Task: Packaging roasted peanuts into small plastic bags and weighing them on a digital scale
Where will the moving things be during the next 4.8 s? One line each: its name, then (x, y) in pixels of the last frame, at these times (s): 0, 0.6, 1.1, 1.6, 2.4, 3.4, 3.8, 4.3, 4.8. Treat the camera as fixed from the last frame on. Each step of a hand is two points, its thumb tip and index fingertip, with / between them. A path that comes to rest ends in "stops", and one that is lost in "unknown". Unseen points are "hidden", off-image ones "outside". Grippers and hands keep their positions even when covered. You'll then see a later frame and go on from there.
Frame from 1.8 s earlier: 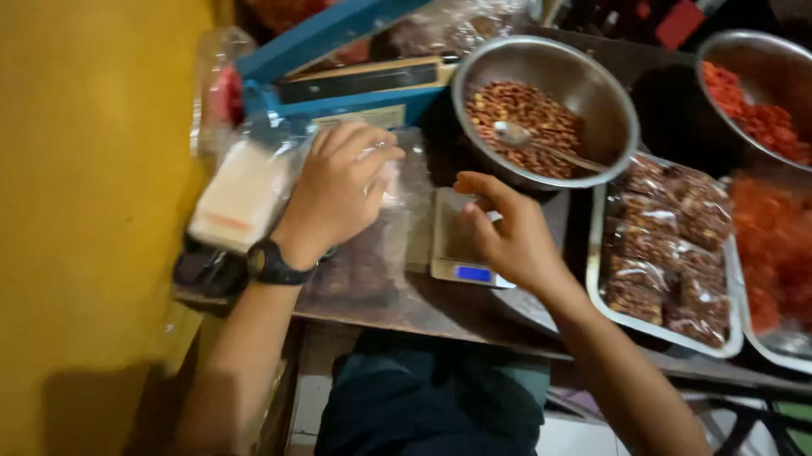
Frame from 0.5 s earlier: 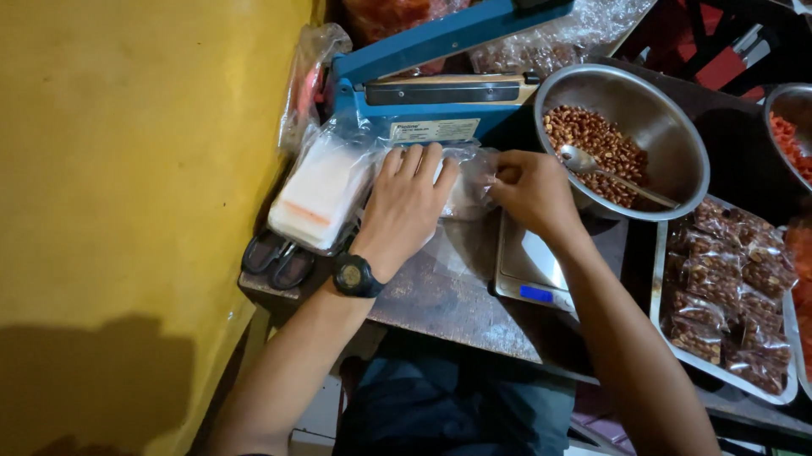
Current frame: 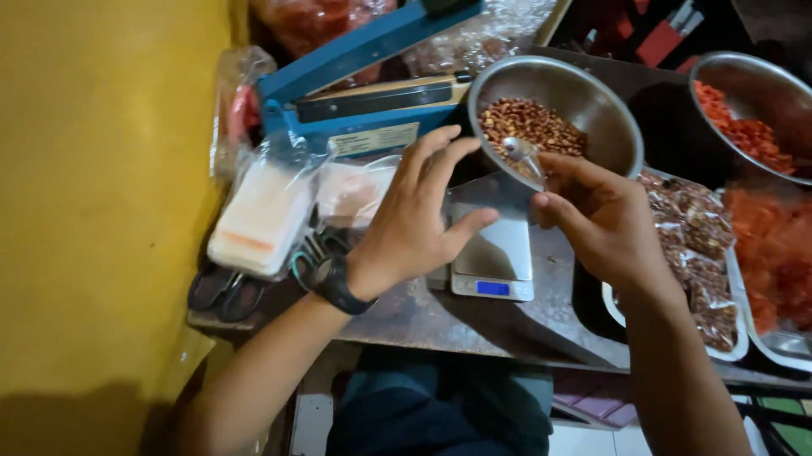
small clear plastic bag for peanuts: (502, 193) (567, 219) (538, 192) (524, 165) (560, 133) (559, 120) (556, 118) (552, 128) (555, 120)
metal spoon: (530, 161) (530, 161) (552, 157) (543, 151) (639, 147) (562, 176) (583, 168) (615, 116) (557, 184)
left hand: (501, 214)/(478, 142) (542, 214)/(561, 196) (529, 189)/(525, 187) (507, 163)/(503, 162) (537, 131)/(535, 130) (540, 125)/(541, 125) (537, 124)/(538, 125) (537, 132)/(534, 133) (534, 129)/(534, 126)
right hand: (533, 199)/(536, 162) (588, 222)/(591, 228) (577, 157)/(586, 153) (557, 163)/(565, 161) (667, 154)/(660, 150) (574, 176)/(586, 176) (601, 168)/(599, 168) (638, 140)/(644, 138) (567, 187)/(578, 185)

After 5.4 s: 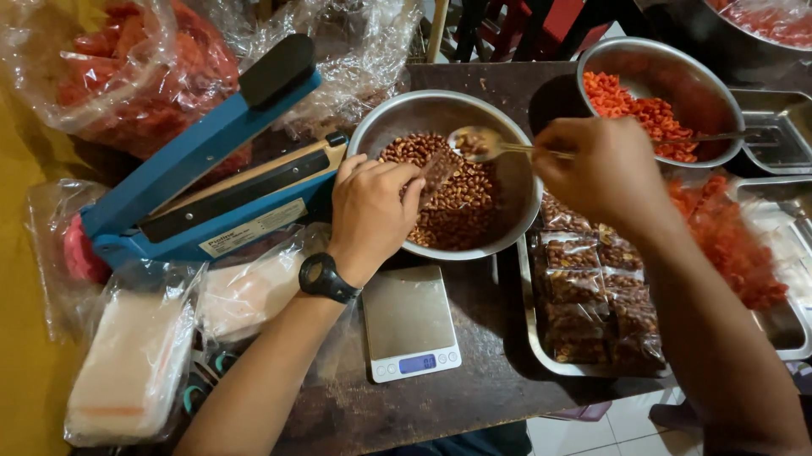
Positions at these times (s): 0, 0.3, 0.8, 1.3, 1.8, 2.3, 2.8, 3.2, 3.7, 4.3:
small clear plastic bag for peanuts: (435, 172) (436, 174) (445, 172) (451, 172) (459, 234) (404, 313) (416, 311) stops
metal spoon: (506, 147) (495, 163) (472, 209) stops
left hand: (417, 180)/(419, 185) (423, 181)/(423, 176) (432, 182)/(425, 178) (426, 171)/(425, 134) (474, 264)/(475, 209) (386, 308)/(392, 278) (401, 292)/(398, 276) (410, 293)/(402, 289) (420, 300)/(407, 307) (420, 311)/(420, 292)
right hand: (540, 154)/(531, 151) (511, 177)/(524, 175) (463, 161)/(462, 144) (480, 165)/(479, 163) (491, 234)/(489, 231) (455, 296)/(455, 283) (477, 323)/(485, 297) (495, 331)/(492, 309) (494, 332)/(488, 314) (483, 336)/(486, 321)

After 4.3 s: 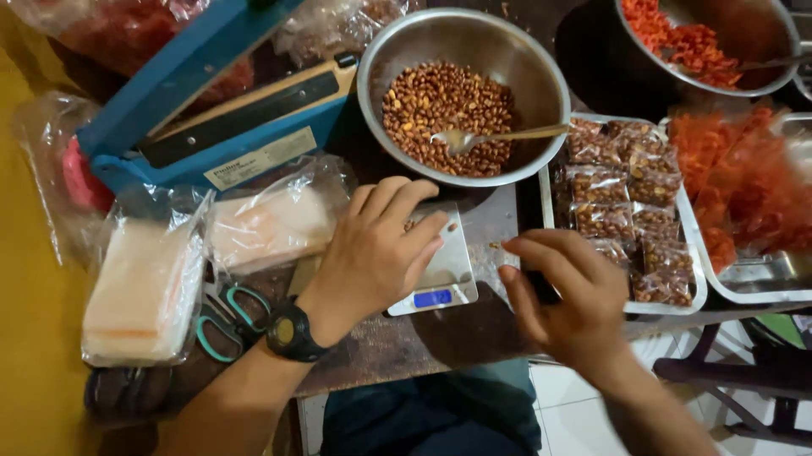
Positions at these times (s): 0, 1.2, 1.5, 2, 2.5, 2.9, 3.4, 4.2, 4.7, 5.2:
small clear plastic bag for peanuts: (447, 236) (447, 236) (447, 236) (442, 240) (434, 235) (439, 241) (429, 238) (429, 238) (429, 238) (435, 242)
metal spoon: (495, 137) (480, 137) (525, 152) (515, 215) (489, 203) (547, 190) (531, 196) (547, 212) (539, 213) (486, 228)
left hand: (437, 241)/(438, 220) (432, 231)/(435, 180) (439, 228)/(436, 196) (456, 270)/(448, 215) (455, 249)/(442, 176) (455, 263)/(450, 191) (416, 204)/(412, 186) (425, 224)/(425, 213) (424, 236)/(426, 223) (430, 257)/(434, 228)
right hand: (506, 262)/(509, 247) (492, 131)/(487, 131) (542, 154)/(533, 149) (541, 211)/(532, 213) (513, 211)/(509, 207) (556, 186)/(564, 199) (550, 195)/(550, 190) (568, 205)/(564, 206) (554, 205)/(567, 221) (499, 222)/(521, 233)

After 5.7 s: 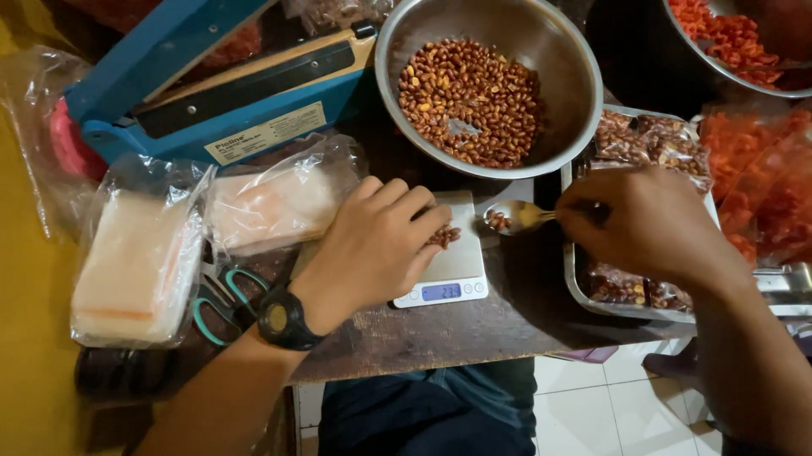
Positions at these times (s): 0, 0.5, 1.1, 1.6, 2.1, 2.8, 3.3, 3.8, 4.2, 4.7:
small clear plastic bag for peanuts: (447, 236) (456, 235) (456, 235) (456, 235) (456, 235) (464, 238) (453, 236) (446, 244) (453, 238) (447, 250)
metal spoon: (546, 215) (573, 228) (547, 179) (561, 149) (492, 140) (481, 112) stops
left hand: (437, 244)/(443, 220) (454, 227)/(460, 213) (449, 216)/(460, 186) (452, 223)/(460, 198) (465, 198)/(475, 167) (461, 238)/(457, 214) (448, 209)/(453, 178) (424, 217)/(458, 178) (442, 221)/(457, 200) (436, 253)/(448, 213)
right hand: (572, 213)/(562, 210) (601, 232)/(587, 229) (567, 183)/(567, 180) (584, 150)/(585, 148) (504, 132)/(502, 135) (489, 249)/(505, 225) (487, 211)/(487, 210) (483, 222)/(478, 221) (500, 221)/(500, 212) (494, 216)/(498, 211)

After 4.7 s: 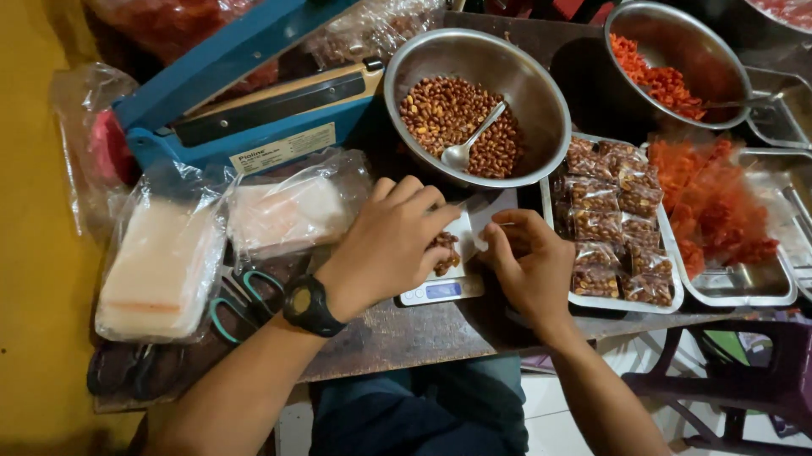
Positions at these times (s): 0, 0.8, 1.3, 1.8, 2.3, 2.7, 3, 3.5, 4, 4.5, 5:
small clear plastic bag for peanuts: (453, 251) (451, 251) (451, 251) (451, 251) (451, 251) (451, 251) (451, 251) (456, 246) (474, 240) (472, 229) (475, 249)
left hand: (443, 255)/(453, 219) (450, 232)/(451, 215) (445, 227)/(447, 215) (439, 223)/(440, 221) (441, 225)/(444, 221) (449, 228)/(445, 220) (448, 227)/(445, 223) (446, 246)/(451, 224) (481, 273)/(488, 227) (486, 261)/(481, 216) (488, 262)/(483, 204)
right hand: (492, 223)/(494, 218) (511, 233)/(511, 228) (521, 227)/(518, 221) (486, 214)/(496, 207) (482, 215)/(493, 210) (514, 209)/(527, 207) (523, 212)/(537, 210) (476, 228)/(479, 222) (511, 236)/(516, 223) (485, 231)/(486, 222) (489, 246)/(487, 238)

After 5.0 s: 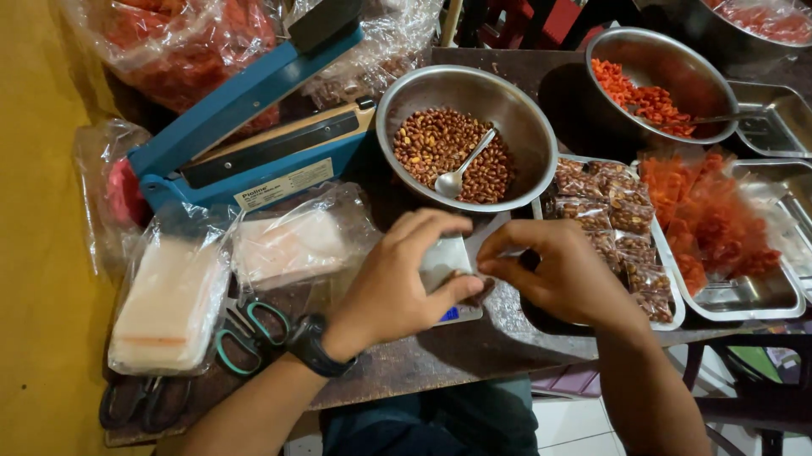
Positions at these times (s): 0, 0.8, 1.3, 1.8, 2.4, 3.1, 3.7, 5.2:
small clear plastic bag for peanuts: (464, 272) (456, 233) (462, 236) (467, 242) (471, 234) (468, 225) (461, 232) (442, 255)
left hand: (479, 284)/(472, 228) (461, 243)/(453, 238) (460, 234)/(453, 235) (469, 245)/(460, 242) (473, 243)/(472, 235) (467, 239)/(455, 200) (453, 234)/(444, 203) (406, 233)/(415, 230)
right hand: (482, 268)/(479, 261) (465, 243)/(464, 240) (475, 239)/(468, 234) (474, 241)/(471, 246) (474, 246)/(480, 239) (486, 234)/(491, 227) (476, 239)/(485, 234) (484, 244)/(484, 248)

